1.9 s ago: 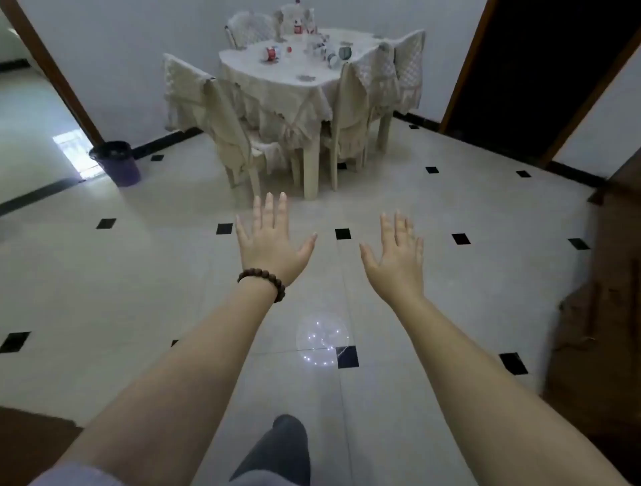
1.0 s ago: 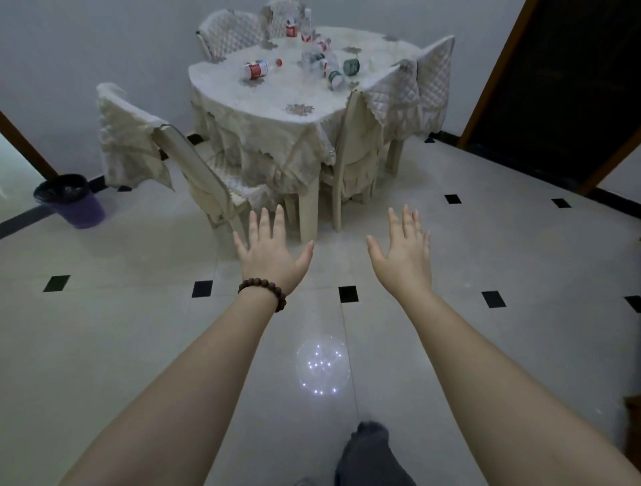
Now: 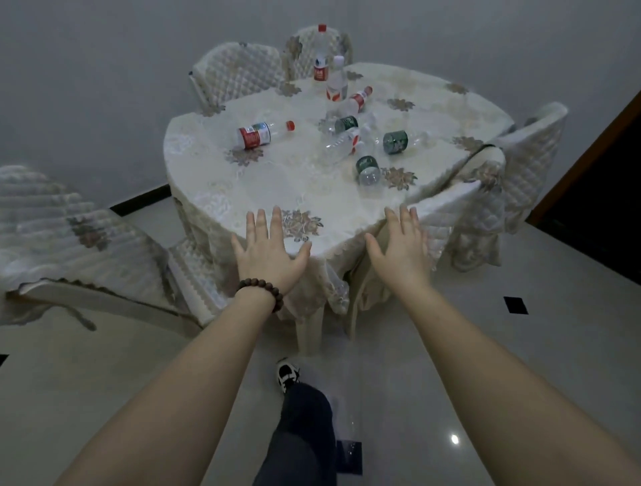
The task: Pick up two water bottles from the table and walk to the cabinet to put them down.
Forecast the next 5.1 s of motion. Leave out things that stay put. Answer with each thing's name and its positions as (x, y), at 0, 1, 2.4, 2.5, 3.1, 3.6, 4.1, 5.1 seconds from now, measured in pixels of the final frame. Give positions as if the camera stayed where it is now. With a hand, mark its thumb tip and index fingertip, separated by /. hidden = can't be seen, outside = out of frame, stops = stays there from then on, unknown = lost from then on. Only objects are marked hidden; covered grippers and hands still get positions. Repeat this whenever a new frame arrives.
red-capped bottle with red and white label: (256, 135) (256, 135) (330, 86) (352, 86) (560, 183) hidden hidden hidden
white-capped bottle with green label: (367, 167) (360, 155) (397, 99) (414, 98) outside hidden hidden hidden
left hand: (306, 239)/(274, 205) (292, 140)/(272, 117) (336, 97)/(323, 94) (356, 101)/(344, 96) (543, 214)/(536, 188) unknown
right hand: (371, 232)/(391, 205) (346, 161)/(373, 142) (385, 104)/(408, 99) (400, 103)/(427, 94) (596, 265)/outside unknown

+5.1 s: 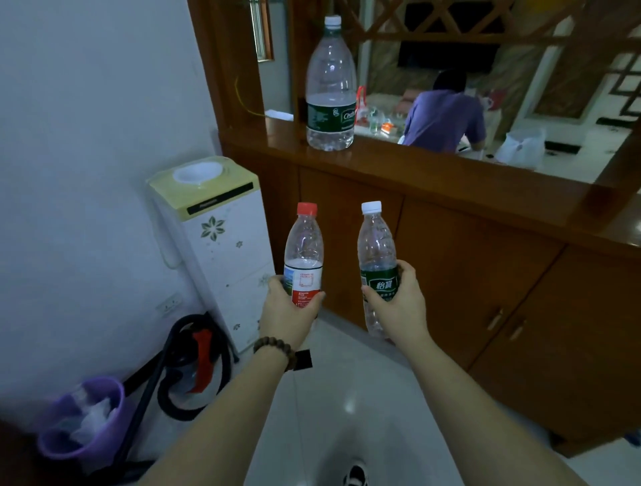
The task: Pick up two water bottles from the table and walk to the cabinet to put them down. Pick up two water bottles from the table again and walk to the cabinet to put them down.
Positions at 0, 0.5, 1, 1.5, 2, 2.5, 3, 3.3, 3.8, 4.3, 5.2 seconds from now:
red-capped bottle with red and white label: (303, 271) (336, 147) (361, 113) (365, 120) (363, 119) (363, 119) hidden hidden hidden hidden hidden
white-capped bottle with green label: (379, 271) (393, 149) (390, 111) (390, 116) (390, 118) (390, 118) hidden hidden hidden hidden hidden
left hand: (322, 291)/(291, 276) (352, 164)/(329, 154) (368, 130)/(357, 118) (373, 137)/(359, 126) (370, 133)/(356, 121) (469, 177)/(469, 155) (547, 315)/(585, 291) outside unknown
right hand: (363, 285)/(389, 259) (381, 162)/(404, 145) (380, 123)/(398, 110) (380, 130)/(399, 119) (390, 130)/(412, 124) (484, 186)/(517, 185) (581, 363)/outside outside unknown

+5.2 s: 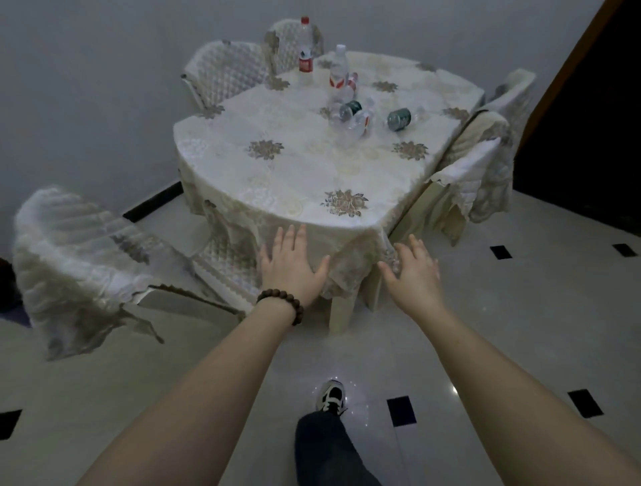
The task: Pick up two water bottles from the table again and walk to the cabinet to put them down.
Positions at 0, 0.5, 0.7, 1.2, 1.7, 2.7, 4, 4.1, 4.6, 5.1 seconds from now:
white-capped bottle with orange and white label: (361, 121) (361, 121) (361, 121) (361, 121) (358, 110) (364, 78) outside outside hidden hidden
white-capped bottle with green label: (400, 119) (400, 119) (400, 119) (400, 119) (400, 114) (411, 96) outside outside hidden hidden
left hand: (326, 252)/(300, 221) (349, 143)/(332, 123) (350, 132)/(335, 114) (363, 119)/(344, 109) (363, 118)/(347, 116) (372, 92)/(355, 86) (640, 330)/outside outside unknown
right hand: (382, 261)/(396, 244) (400, 153)/(412, 146) (399, 145)/(411, 140) (394, 125)/(405, 123) (390, 104)/(412, 112) (400, 96)/(418, 93) outside outside unknown

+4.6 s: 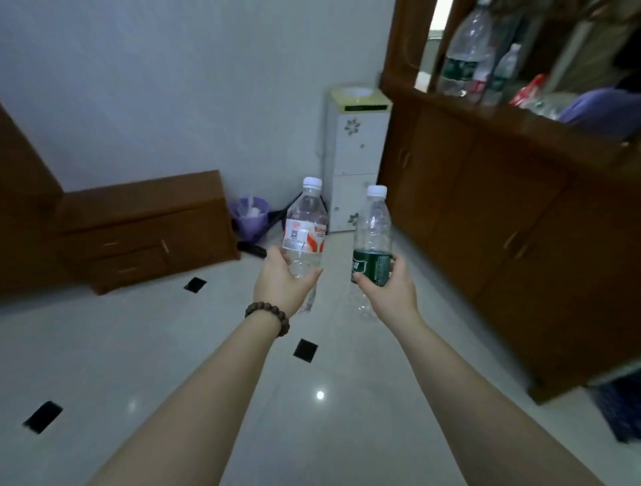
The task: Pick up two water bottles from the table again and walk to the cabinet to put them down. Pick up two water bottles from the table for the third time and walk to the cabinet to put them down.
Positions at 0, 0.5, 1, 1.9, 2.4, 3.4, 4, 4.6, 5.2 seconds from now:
white-capped bottle with orange and white label: (304, 243) (419, 203) (441, 137) (484, 76) (474, 77) (474, 80) (474, 80) hidden hidden
white-capped bottle with green label: (372, 253) (472, 238) (484, 164) (512, 95) (492, 93) (488, 94) (488, 94) hidden hidden
left hand: (320, 265)/(292, 253) (429, 221)/(408, 211) (447, 150)/(434, 141) (487, 89)/(475, 79) (480, 86)/(470, 77) (468, 97)/(452, 90) (400, 115)/(380, 112) (350, 211)/(325, 219) (373, 406)/(373, 477)
right hand: (354, 272)/(381, 252) (458, 240)/(488, 232) (470, 158)/(495, 152) (504, 89)/(522, 83) (487, 88)/(502, 78) (487, 91)/(495, 87) (413, 116)/(411, 112) (351, 195)/(337, 192) (329, 343)/(301, 346)

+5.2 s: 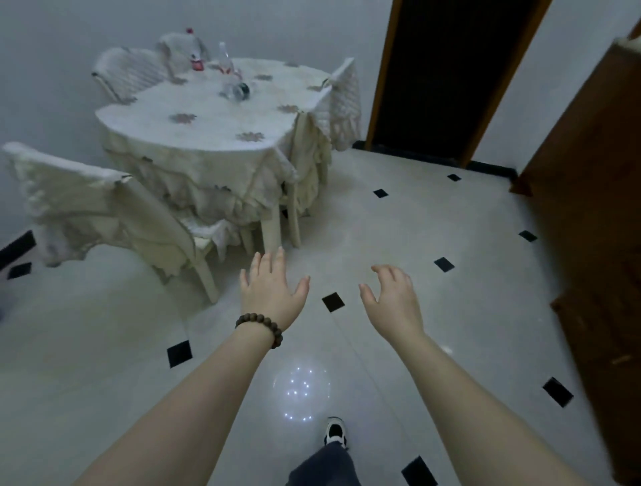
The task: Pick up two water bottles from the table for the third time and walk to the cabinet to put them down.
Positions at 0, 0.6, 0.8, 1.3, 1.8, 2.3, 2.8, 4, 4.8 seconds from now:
white-capped bottle with orange and white label: (226, 63) (226, 63) (226, 63) (226, 63) (226, 63) (226, 63) (224, 62) (216, 46) (271, 50)
white-capped bottle with green label: (240, 91) (240, 91) (240, 91) (240, 91) (240, 91) (240, 91) (240, 91) (243, 48) (307, 57)
left hand: (304, 272)/(278, 245) (286, 166)/(261, 153) (275, 153)/(252, 142) (227, 97)/(207, 88) (228, 82)/(212, 75) (228, 66)/(210, 63) (233, 65)/(223, 67) (227, 51)/(216, 50) (279, 55)/(271, 54)
right hand: (364, 282)/(374, 267) (334, 175)/(340, 167) (318, 161)/(323, 155) (269, 103)/(272, 101) (263, 91)/(265, 90) (253, 79)/(254, 78) (246, 82)/(249, 82) (238, 53)/(249, 48) (297, 61)/(315, 56)

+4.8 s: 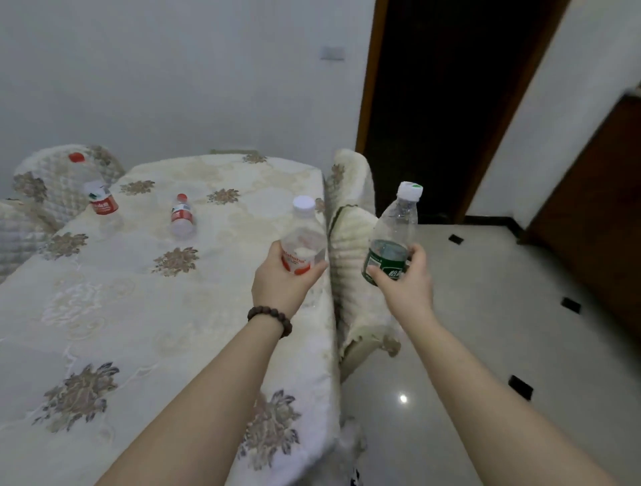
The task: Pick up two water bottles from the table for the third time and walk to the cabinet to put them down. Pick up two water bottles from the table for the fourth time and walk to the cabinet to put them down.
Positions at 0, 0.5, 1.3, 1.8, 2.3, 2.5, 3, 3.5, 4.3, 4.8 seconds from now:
white-capped bottle with orange and white label: (302, 251) outside hidden hidden hidden hidden hidden hidden hidden hidden
white-capped bottle with green label: (390, 248) outside hidden hidden hidden hidden hidden hidden hidden hidden
left hand: (326, 261)/(300, 252) outside unknown
right hand: (371, 265)/(403, 242) outside unknown

